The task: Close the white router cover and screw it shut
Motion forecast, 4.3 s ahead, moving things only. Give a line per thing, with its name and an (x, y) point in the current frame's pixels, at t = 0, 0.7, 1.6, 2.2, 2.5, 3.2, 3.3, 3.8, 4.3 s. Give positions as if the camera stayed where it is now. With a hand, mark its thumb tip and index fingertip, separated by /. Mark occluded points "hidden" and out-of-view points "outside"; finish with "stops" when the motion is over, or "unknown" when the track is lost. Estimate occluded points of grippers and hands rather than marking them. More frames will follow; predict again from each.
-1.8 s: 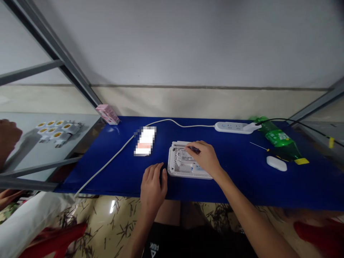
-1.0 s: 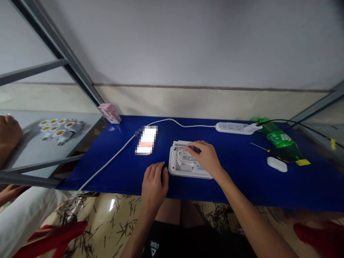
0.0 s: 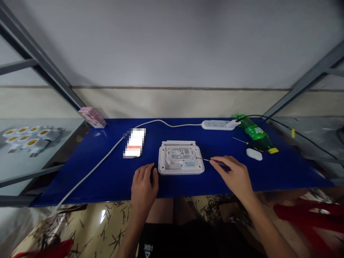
small red and black screwdriver: (219, 164) (222, 174) (220, 171) (221, 173) (220, 174) (220, 174) (221, 174) (222, 173) (223, 173)
right hand: (211, 161)/(209, 160) (218, 170)/(214, 170) (212, 170)/(212, 170) (214, 172)/(213, 174) (216, 175)/(215, 173) stops

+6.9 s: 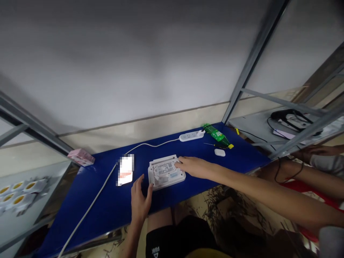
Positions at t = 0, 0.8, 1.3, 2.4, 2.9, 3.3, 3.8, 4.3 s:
left hand: (150, 184)/(146, 174) (162, 186)/(155, 166) stops

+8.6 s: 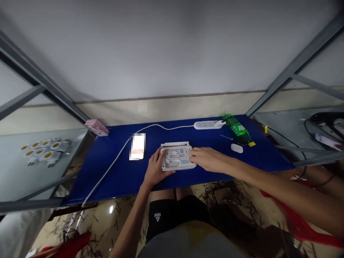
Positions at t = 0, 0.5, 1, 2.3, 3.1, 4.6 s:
small red and black screwdriver: hidden hidden hidden (194, 159) (195, 153) (160, 148)
right hand: (199, 160)/(193, 164) (195, 162)/(190, 162) (192, 160)/(186, 163) (196, 161)/(195, 163) (195, 155)/(189, 155) (161, 148)/(159, 152)

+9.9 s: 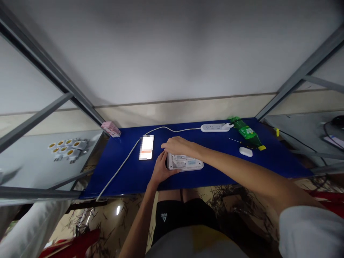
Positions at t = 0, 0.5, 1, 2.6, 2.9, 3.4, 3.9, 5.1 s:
left hand: (179, 170)/(170, 150) (179, 170)/(169, 149) (179, 170)/(169, 149) (178, 169)/(170, 151) (179, 169)/(170, 151) (179, 170)/(170, 150) (179, 169)/(169, 149) (172, 155)/(167, 152)

